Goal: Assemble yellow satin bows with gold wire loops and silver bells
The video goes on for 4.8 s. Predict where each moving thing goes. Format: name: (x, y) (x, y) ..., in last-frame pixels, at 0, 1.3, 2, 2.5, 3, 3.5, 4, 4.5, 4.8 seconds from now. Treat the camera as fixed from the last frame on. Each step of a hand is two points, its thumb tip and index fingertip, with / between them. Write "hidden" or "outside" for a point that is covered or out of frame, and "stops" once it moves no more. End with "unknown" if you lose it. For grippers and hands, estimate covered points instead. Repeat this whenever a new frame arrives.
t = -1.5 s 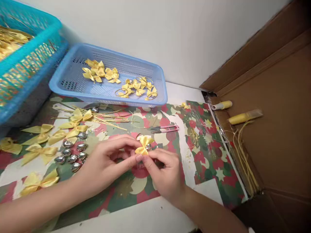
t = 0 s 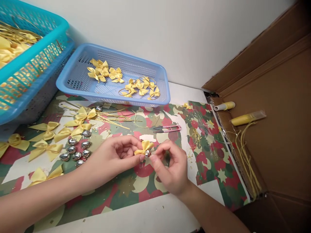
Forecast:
yellow satin bow with bell and loop: (145, 150) (143, 159) (150, 149) (147, 148) (145, 155) (144, 155) (142, 148) (140, 91) hidden
left hand: (146, 155)/(141, 154) (147, 161)/(144, 153) (139, 156)/(148, 140) (144, 148)/(146, 151) (140, 156)/(148, 157) (138, 152)/(139, 158) (139, 146)/(141, 149) (135, 90)/(142, 94) (76, 105)/(87, 111)
right hand: (152, 156)/(156, 159) (150, 156)/(145, 162) (148, 153)/(153, 148) (146, 151)/(149, 147) (153, 154)/(153, 160) (156, 153)/(156, 163) (148, 156)/(148, 162) (133, 174)/(133, 177) (138, 164)/(136, 168)

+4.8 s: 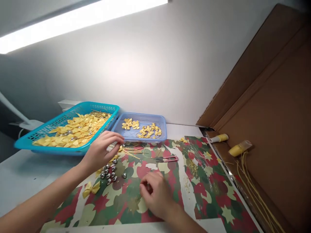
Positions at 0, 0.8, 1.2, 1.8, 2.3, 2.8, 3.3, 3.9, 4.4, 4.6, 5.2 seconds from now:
yellow satin bow: (91, 189) (94, 190) (101, 180) (142, 171) (141, 173) (139, 186) (138, 190) (141, 191) (136, 195) stops
left hand: (120, 144)/(122, 146) (88, 193)/(89, 192) (96, 185)/(94, 187) (143, 174)/(141, 171) (142, 179)/(140, 175) (137, 181)/(139, 182) (135, 189)/(131, 193) (137, 191)/(133, 196) (135, 194)/(129, 198) stops
right hand: (144, 186)/(143, 189) (149, 176)/(148, 180) (146, 174)/(146, 176) (143, 179)/(141, 187) (144, 178)/(146, 186) (144, 184)/(147, 193) (139, 191)/(141, 191) (140, 191)/(142, 191) (139, 197)/(142, 203) (137, 197)/(145, 201) (138, 197)/(146, 199)

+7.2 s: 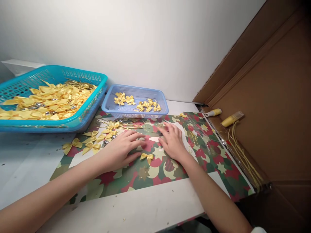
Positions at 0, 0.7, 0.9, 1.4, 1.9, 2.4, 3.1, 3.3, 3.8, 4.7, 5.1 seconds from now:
thin gold wire strand: hidden (151, 125) (156, 122) (152, 118) (141, 122) (145, 128) (145, 122) (146, 123) (147, 131) (144, 126) (143, 127)
left hand: (141, 151)/(147, 147) (142, 145)/(143, 148) (152, 140)/(154, 141) (153, 115)/(142, 130) (145, 116)/(145, 120) (149, 133)/(145, 143) (143, 114)/(145, 116) (143, 117)/(145, 118) (149, 133)/(146, 137) (150, 126)/(148, 130) unknown
right hand: (161, 137)/(157, 129) (153, 126)/(153, 129) (158, 116)/(159, 120) (155, 110)/(156, 117) (140, 126)/(144, 131) (145, 127)/(139, 125) (147, 125)/(147, 129) (147, 128)/(147, 132) (149, 126)/(150, 131) (144, 126)/(148, 133) unknown

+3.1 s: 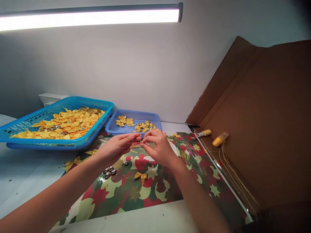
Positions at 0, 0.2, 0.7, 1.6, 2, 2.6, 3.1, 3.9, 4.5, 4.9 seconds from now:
thin gold wire strand: (140, 141) (141, 142) (142, 149) (139, 145) stops
left hand: (139, 135)/(141, 136) (139, 137)/(141, 138) (143, 151)/(141, 155) (144, 144)/(142, 149) unknown

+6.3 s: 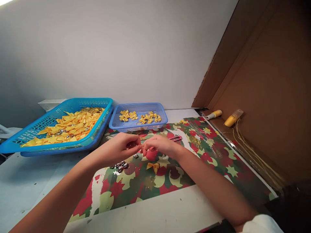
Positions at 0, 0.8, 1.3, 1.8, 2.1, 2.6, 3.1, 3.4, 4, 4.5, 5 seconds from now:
thin gold wire strand: (142, 148) (139, 149) (142, 149) (140, 138) (140, 142) (140, 146) (143, 147) (141, 148) stops
left hand: (142, 148)/(135, 154) (134, 151)/(125, 153) (143, 153)/(137, 159) (140, 144)/(132, 151) (140, 144)/(132, 151) (144, 148)/(141, 156) (144, 147)/(137, 157) (141, 150)/(129, 157) (135, 153)/(125, 154) (131, 152)/(122, 151) (140, 155)/(140, 155)
right hand: (144, 147)/(144, 156) (146, 147)/(147, 156) (145, 147)/(143, 155) (144, 142)/(145, 139) (143, 145)/(143, 149) (137, 143)/(140, 154) (144, 148)/(144, 156) stops

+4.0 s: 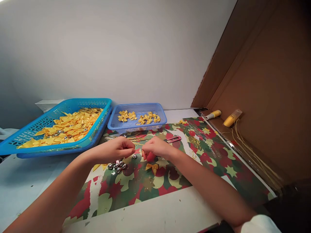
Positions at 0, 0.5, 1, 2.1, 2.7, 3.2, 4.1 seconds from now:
thin gold wire strand: (138, 150) (138, 150) (139, 151) (142, 142) (142, 145) (143, 137) (144, 138)
pink thread snips: (173, 139) (173, 139) (173, 139) hidden hidden hidden (167, 142)
left hand: (134, 154)/(124, 155) (130, 153)/(120, 152) (138, 156)/(139, 156) (141, 144)/(128, 154) (142, 147)/(129, 156) (139, 144)/(123, 152) (143, 139)/(129, 149)
right hand: (143, 152)/(144, 159) (144, 152)/(145, 157) (142, 150)/(143, 156) (148, 141)/(148, 146) (145, 145)/(148, 150) (152, 136)/(152, 137) (173, 145)/(173, 141)

